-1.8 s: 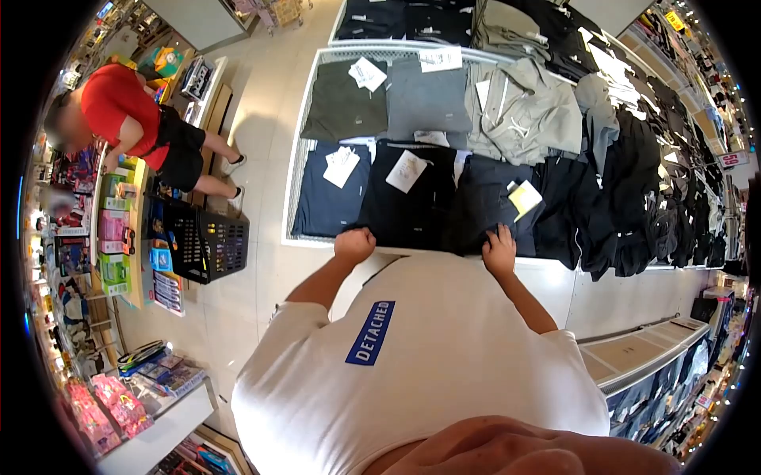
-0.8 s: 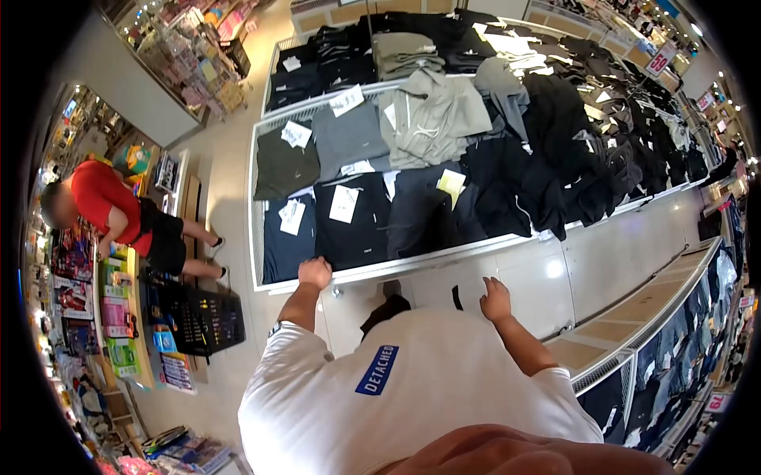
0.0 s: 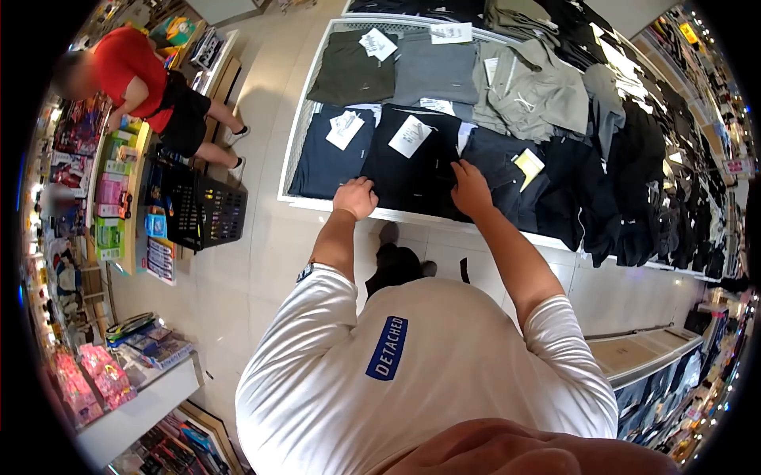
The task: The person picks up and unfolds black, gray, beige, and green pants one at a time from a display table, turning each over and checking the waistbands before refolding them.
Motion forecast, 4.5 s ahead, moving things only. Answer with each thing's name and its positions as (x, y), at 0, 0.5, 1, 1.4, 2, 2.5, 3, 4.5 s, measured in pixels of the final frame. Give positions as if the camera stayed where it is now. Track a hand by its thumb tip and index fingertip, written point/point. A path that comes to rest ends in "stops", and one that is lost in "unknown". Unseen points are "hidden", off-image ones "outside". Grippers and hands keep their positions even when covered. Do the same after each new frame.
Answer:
black pants with gray inner waistband: (413, 164) (410, 164) (408, 156) (402, 161) (384, 164) (400, 161) (407, 172) (396, 164)
left hand: (371, 192)/(370, 185) (371, 193)/(369, 188) (373, 191)/(374, 182) (371, 187)/(374, 175) (315, 184)/(331, 174) (345, 183)/(349, 187) (367, 201)/(369, 199) (324, 186)/(327, 184)
right hand: (458, 185)/(455, 162) (435, 139)/(439, 120) (387, 193)/(398, 191) (352, 221)/(360, 219) (321, 216)/(341, 215) (365, 219)/(383, 220) (436, 243)/(442, 242) (433, 200)/(435, 185)

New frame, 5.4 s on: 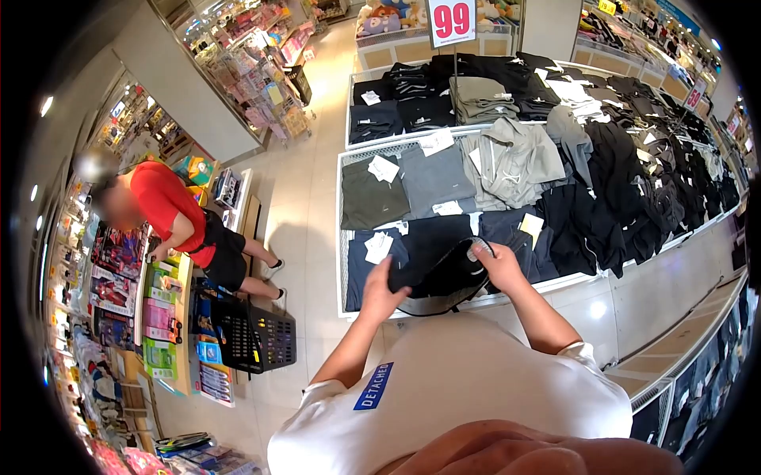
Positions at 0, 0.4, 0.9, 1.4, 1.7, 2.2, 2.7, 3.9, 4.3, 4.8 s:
black pants with gray inner waistband: (438, 265) (451, 266) (444, 272) (445, 272) (444, 279) (458, 297) (456, 306) (426, 254) (403, 246) (378, 244)
left hand: (407, 292)/(390, 259) (417, 268)/(417, 257) (410, 272)/(400, 248) (393, 278)/(388, 271) (410, 294)/(406, 298) (419, 307)/(428, 301) (416, 320)/(411, 320) (434, 274)/(430, 260) (374, 238)/(381, 222) (338, 248)/(345, 217)
right hand: (476, 245)/(472, 254) (481, 238)/(473, 236) (473, 248)/(469, 239) (499, 248)/(496, 233) (490, 268)/(487, 264) (511, 286)/(509, 278) (510, 302)/(504, 297) (439, 234)/(430, 234) (440, 246)/(445, 221) (437, 264)/(425, 250)

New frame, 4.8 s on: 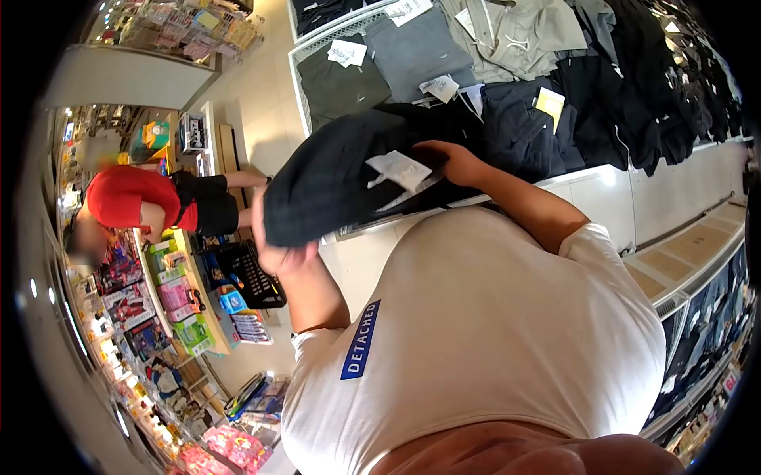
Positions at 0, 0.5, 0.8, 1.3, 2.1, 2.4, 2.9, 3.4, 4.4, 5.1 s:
black pants with gray inner waistband: (351, 172) (476, 157) (487, 160) (503, 190) (416, 251) (414, 437) (403, 424) (388, 316) (494, 329) (571, 145)
left hand: (286, 224)/(280, 174) (397, 203)/(389, 194) (450, 201)/(416, 165) (380, 215)/(350, 168) (322, 245)/(310, 223) (349, 226)/(349, 211) (419, 182)/(423, 161) (438, 184)/(439, 173) (497, 153)/(485, 159) (491, 170)/(488, 178)
right hand: (439, 168)/(419, 151) (489, 117)/(473, 122) (479, 184)/(467, 184) (488, 111)/(478, 97) (479, 103)/(469, 87) (502, 78)/(487, 67) (462, 173)/(437, 170) (470, 107)/(450, 119) (491, 170)/(488, 156) (498, 168)/(485, 154)

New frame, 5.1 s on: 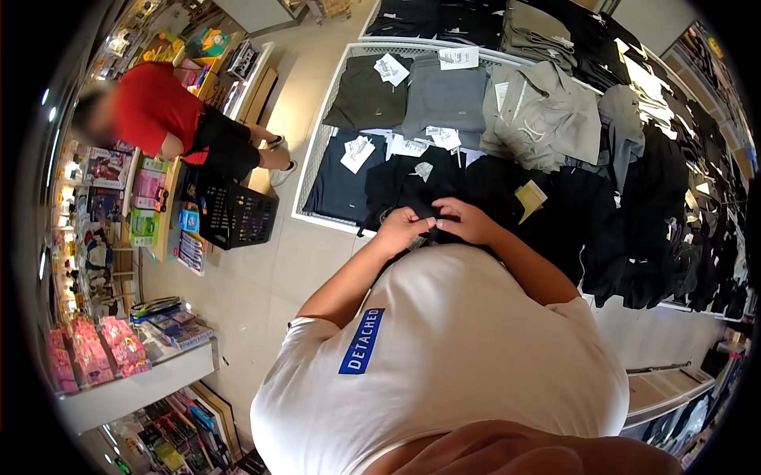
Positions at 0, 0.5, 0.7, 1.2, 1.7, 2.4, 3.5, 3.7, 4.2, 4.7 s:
black pants with gray inner waistband: (426, 198) (384, 167) (359, 163) (351, 159) (365, 142) (331, 203) (331, 203) (331, 203) hidden hidden
gray pants with white drawstring: (446, 97) (446, 97) (446, 97) (446, 97) (446, 97) (452, 92) (412, 191) (405, 184) (407, 190) (412, 188)
left hand: (431, 221)/(425, 226) (388, 215)/(386, 206) (376, 222)/(377, 211) (386, 202)/(383, 191) (400, 195)/(404, 186) (428, 111)/(422, 110) (377, 176)/(384, 182) (364, 179)/(371, 175) (365, 220)/(386, 211) (389, 175)/(407, 185)
right hand: (440, 223)/(437, 206) (460, 184)/(467, 177) (432, 191)/(433, 172) (433, 209)/(429, 196) (422, 223)/(431, 203) (434, 226)/(437, 213) (432, 229)/(440, 213) (436, 224)/(447, 205) (419, 181)/(423, 180) (421, 185)/(427, 159)

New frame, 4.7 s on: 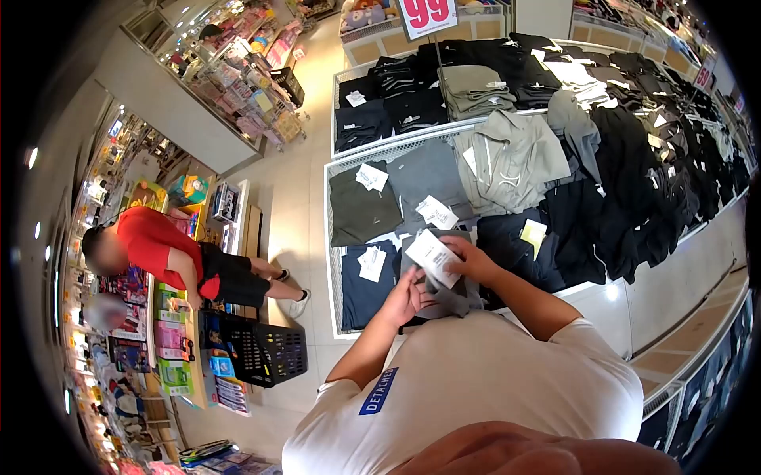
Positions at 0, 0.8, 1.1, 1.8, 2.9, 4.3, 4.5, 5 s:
gray pants with white drawstring: (440, 273) (462, 265) (462, 273) (470, 276) (463, 280) (443, 281) (445, 280) (417, 287)
left hand: (418, 270)/(435, 273) (459, 264)/(448, 247) (470, 274)/(469, 263) (476, 298)/(480, 292) (445, 324)/(431, 306) (390, 308)/(377, 296) (397, 308)/(391, 289) (377, 293)/(372, 269)
right hand: (447, 268)/(441, 244) (503, 261)/(497, 234) (492, 295)/(482, 267) (501, 244)/(496, 243) (487, 299)/(469, 289) (502, 254)/(504, 240) (514, 240)/(524, 232) (452, 271)/(449, 263)

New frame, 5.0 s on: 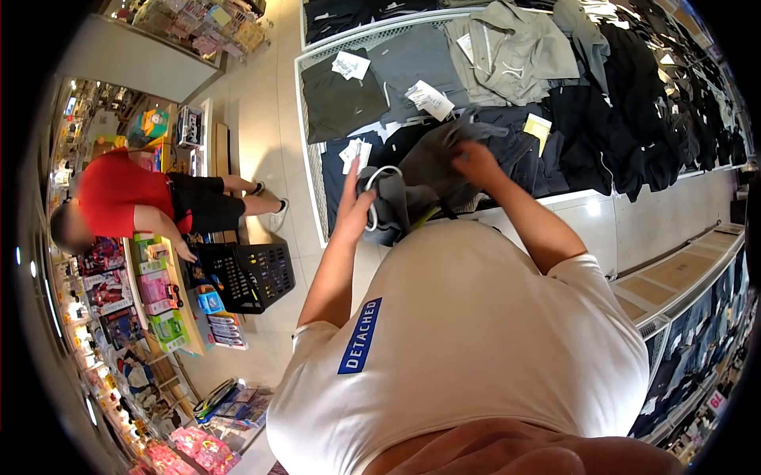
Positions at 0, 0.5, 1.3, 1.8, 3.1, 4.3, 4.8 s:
gray pants with white drawstring: (419, 178) (419, 188) (416, 181) (427, 182) (427, 176) (450, 181) (453, 163)
left hand: (372, 188)/(363, 161) (420, 184)/(426, 191) (414, 174)/(420, 187) (407, 185)/(410, 183) (440, 177)/(437, 168) (476, 180)/(480, 177) (520, 160)/(515, 138)
right hand: (457, 160)/(451, 152) (441, 209)/(439, 207) (416, 186)/(427, 185) (427, 188)/(426, 182) (455, 181)/(444, 175) (495, 179)/(480, 166) (490, 155)/(479, 136)

